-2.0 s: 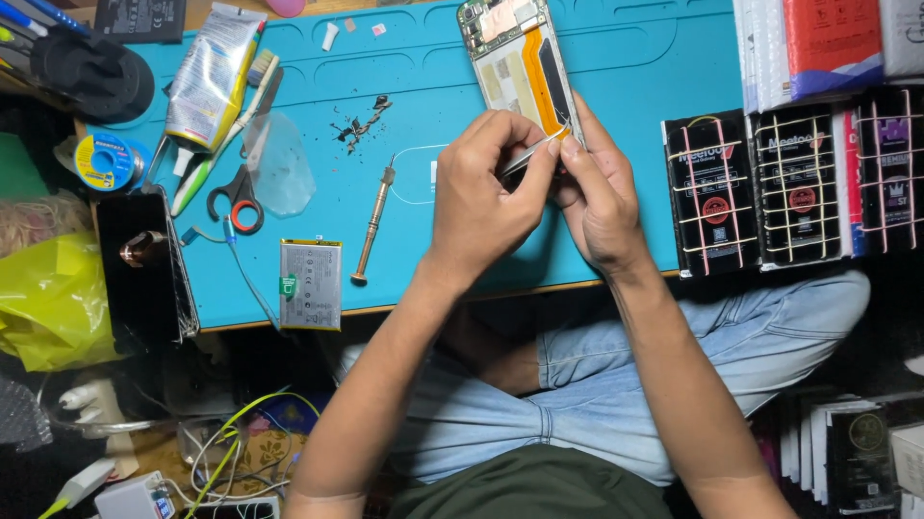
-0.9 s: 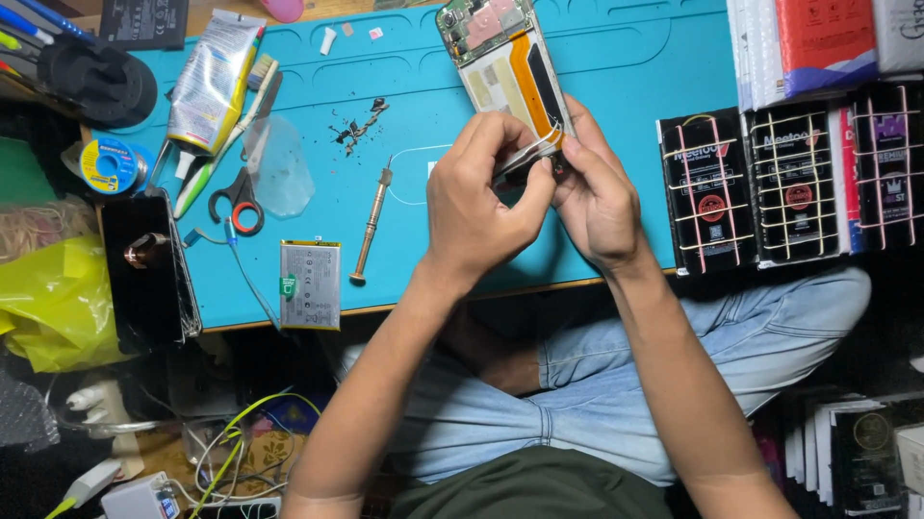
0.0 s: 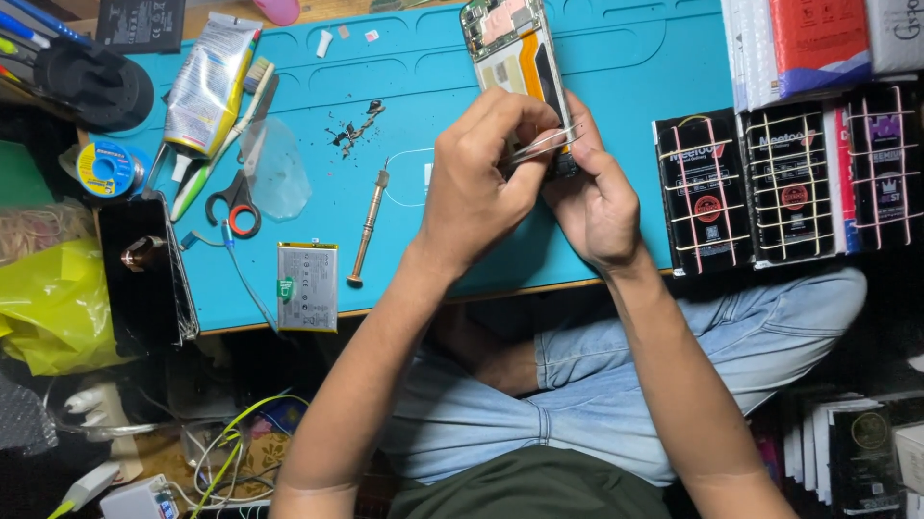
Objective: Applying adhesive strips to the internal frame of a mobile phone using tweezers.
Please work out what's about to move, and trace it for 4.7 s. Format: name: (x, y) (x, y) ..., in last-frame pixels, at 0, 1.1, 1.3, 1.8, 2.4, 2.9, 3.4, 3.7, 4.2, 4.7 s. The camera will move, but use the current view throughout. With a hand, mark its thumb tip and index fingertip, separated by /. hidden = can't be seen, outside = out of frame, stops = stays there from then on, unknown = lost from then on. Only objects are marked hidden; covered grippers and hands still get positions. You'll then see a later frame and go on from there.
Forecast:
opened phone frame with orange flex cable: (520, 75) (559, 99) (555, 102) (554, 106) (560, 101) (560, 104) stops
curved metal tweezers: (537, 146) (527, 141) (456, 134) (296, 103) (326, 110) (310, 104) (315, 100) (319, 80) (298, 99) (266, 126)
left hand: (539, 153)/(550, 126) (536, 143)/(540, 124) (502, 119)/(485, 124) (316, 100)/(337, 112) (327, 117)/(335, 106) (345, 119)/(326, 103) (339, 117)/(330, 105) (347, 126)/(336, 99) (327, 108)/(331, 108) (337, 139)/(285, 145)
right hand: (578, 152)/(543, 85) (596, 128)/(554, 75) (600, 125)/(549, 75) (599, 125)/(542, 67) (604, 125)/(548, 67) (603, 129)/(552, 68) stops

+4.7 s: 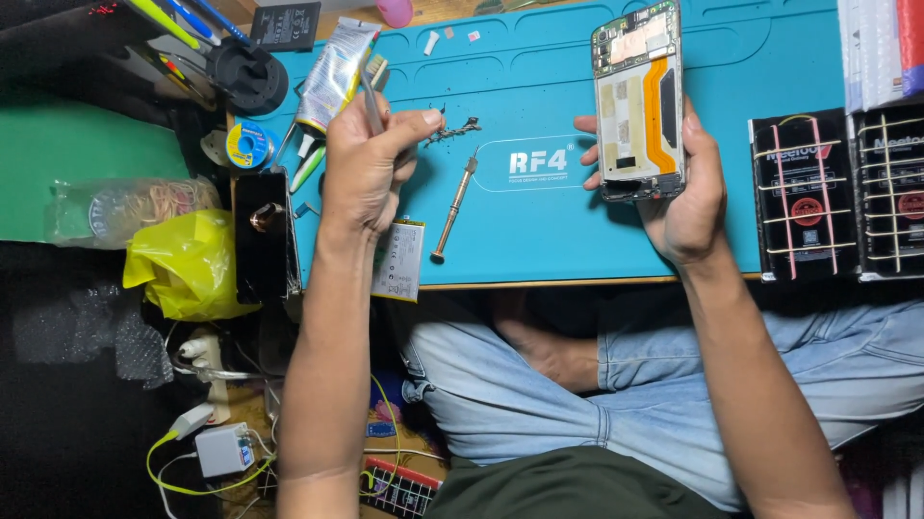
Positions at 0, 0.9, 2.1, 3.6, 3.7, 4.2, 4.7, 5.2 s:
opened phone frame with orange flex cable: (638, 101) (633, 105) (632, 102) (608, 92) (606, 92) (605, 93) (602, 97) (611, 94)
curved metal tweezers: (372, 107) (375, 101) (423, 115) (611, 157) (608, 160) (606, 160) (603, 160) (611, 162)
left hand: (429, 121)/(385, 124) (429, 123)/(405, 115) (448, 129)/(429, 126) (623, 160)/(611, 162) (621, 165)/(610, 165) (620, 165)/(611, 165) (617, 162)/(603, 170) (622, 165)/(612, 165)
right hand: (685, 123)/(634, 66) (677, 127)/(625, 71) (676, 125)/(627, 67) (657, 162)/(635, 82) (651, 162)/(633, 84) (647, 167)/(633, 86) (641, 167)/(632, 95) (645, 169)/(641, 87)

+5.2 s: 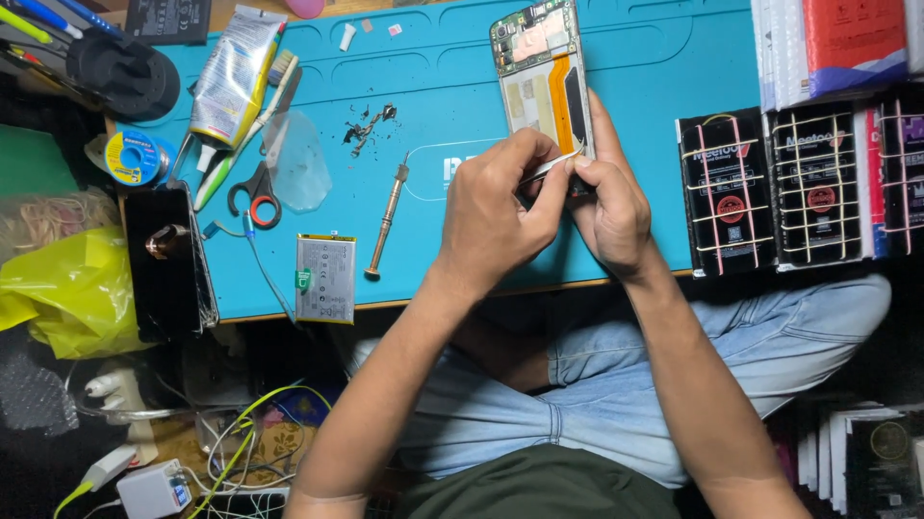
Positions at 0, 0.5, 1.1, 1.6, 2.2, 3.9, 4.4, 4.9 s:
opened phone frame with orange flex cable: (543, 92) (543, 92) (547, 93) (528, 94) (523, 98) (538, 98) (550, 84) (542, 79)
curved metal tweezers: (547, 167) (543, 166) (546, 167) (537, 159) (534, 155) hidden (541, 138) (562, 129)
left hand: (559, 170)/(548, 171) (560, 168)/(546, 173) (565, 166)/(551, 171) (550, 165)/(538, 166) (552, 159)/(533, 166) (504, 482)/(514, 500) (565, 151)/(567, 143) (577, 142)/(580, 130)
right hand: (582, 171)/(572, 83) (581, 167)/(566, 83) (582, 165)/(569, 80) (583, 153)/(553, 89) (568, 165)/(550, 96) (573, 163)/(561, 87) (578, 154)/(588, 75) (603, 149)/(582, 77)

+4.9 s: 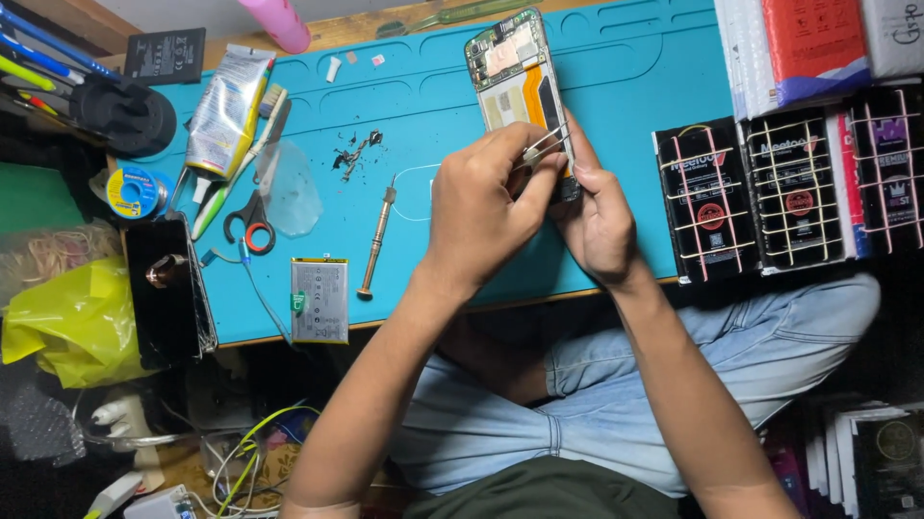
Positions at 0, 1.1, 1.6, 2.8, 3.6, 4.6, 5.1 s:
opened phone frame with orange flex cable: (521, 101) (504, 100) (514, 100) (542, 117) (544, 120) (535, 123) (515, 127)
curved metal tweezers: (539, 148) (543, 137) (540, 142) (531, 153) (547, 156) (527, 178) (521, 176)
left hand: (554, 160)/(555, 150) (538, 158)/(543, 146) (554, 157)/(552, 145) (547, 180)/(544, 154) (553, 181)/(554, 162) (539, 185)/(532, 179) (536, 181)/(526, 182)
right hand: (583, 165)/(559, 97) (560, 168)/(533, 100) (571, 168)/(541, 105) (584, 161)/(554, 93) (581, 168)/(565, 97) (587, 163)/(552, 103) (553, 178)/(533, 123)

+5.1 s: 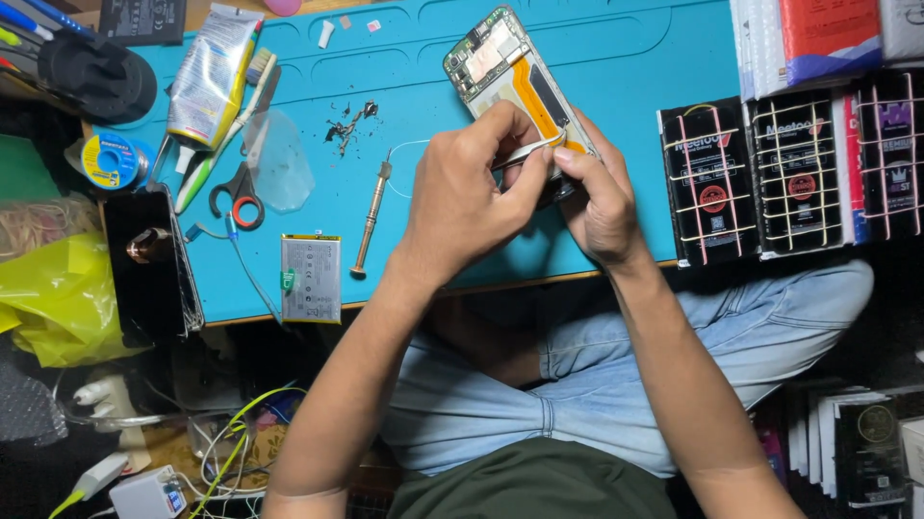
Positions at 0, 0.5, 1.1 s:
right hand: (558, 154)/(538, 94) (548, 147)/(528, 129) (546, 150)/(536, 156)

